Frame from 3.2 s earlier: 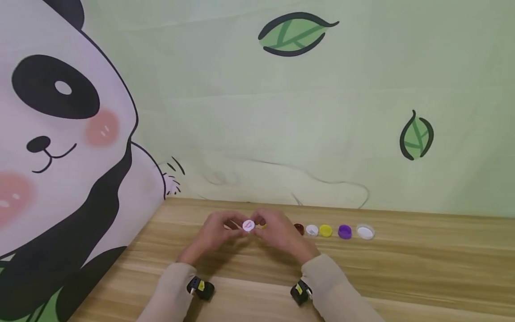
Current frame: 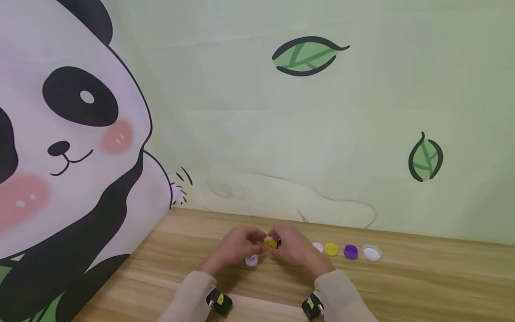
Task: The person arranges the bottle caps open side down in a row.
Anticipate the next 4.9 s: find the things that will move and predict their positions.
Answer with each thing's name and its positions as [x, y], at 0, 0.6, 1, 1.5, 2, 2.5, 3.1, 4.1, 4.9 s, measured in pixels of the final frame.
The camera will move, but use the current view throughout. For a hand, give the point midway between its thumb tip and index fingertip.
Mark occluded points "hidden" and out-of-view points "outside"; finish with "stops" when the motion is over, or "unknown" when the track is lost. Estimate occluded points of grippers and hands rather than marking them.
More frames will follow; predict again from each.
orange bottle cap: [270, 243] [270, 243] [268, 243] [261, 235] [265, 231] [266, 234] [268, 238] [267, 250] [267, 256]
left hand: [263, 237] [262, 238] [260, 237] [258, 230] [261, 227] [263, 231] [263, 236] [262, 246] [263, 251]
right hand: [266, 240] [265, 239] [263, 237] [259, 230] [264, 228] [265, 227] [266, 235] [266, 246] [266, 251]

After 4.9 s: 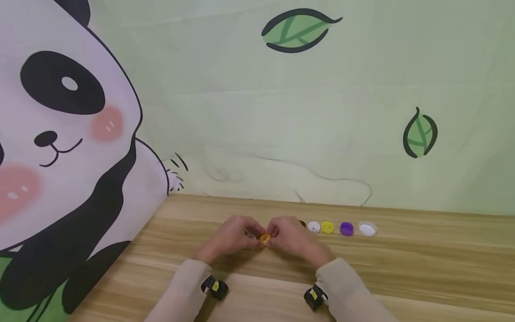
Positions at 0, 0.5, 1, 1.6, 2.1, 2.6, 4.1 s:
left hand: [261, 233] [261, 235] [262, 235] [268, 217] [272, 217] stops
right hand: [264, 233] [264, 236] [264, 236] [273, 217] [279, 218] [281, 223] [282, 219]

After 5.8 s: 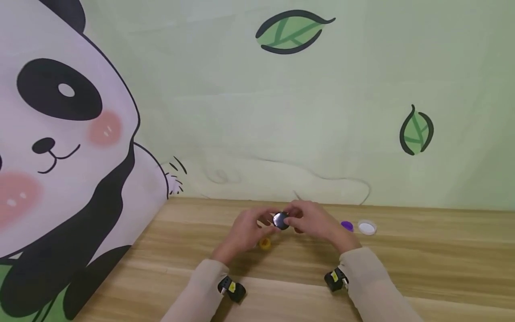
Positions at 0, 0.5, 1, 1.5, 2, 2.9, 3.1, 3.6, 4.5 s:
large black bottle cap with white liner: [281, 220] [281, 220] [282, 223] [281, 230] [282, 235] [282, 242] stops
left hand: [276, 215] [276, 216] [277, 219] [277, 225] [277, 229] [277, 236] [277, 236] [275, 237] [287, 216]
right hand: [280, 213] [279, 216] [278, 219] [278, 226] [279, 230] [279, 237] [280, 237] [279, 238] [287, 220]

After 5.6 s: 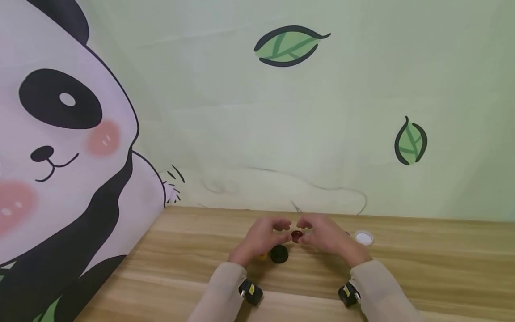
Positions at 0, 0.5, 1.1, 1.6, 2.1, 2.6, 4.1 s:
left hand: [286, 224] [287, 230] [288, 230] [285, 226] [290, 228] [289, 226] [290, 236]

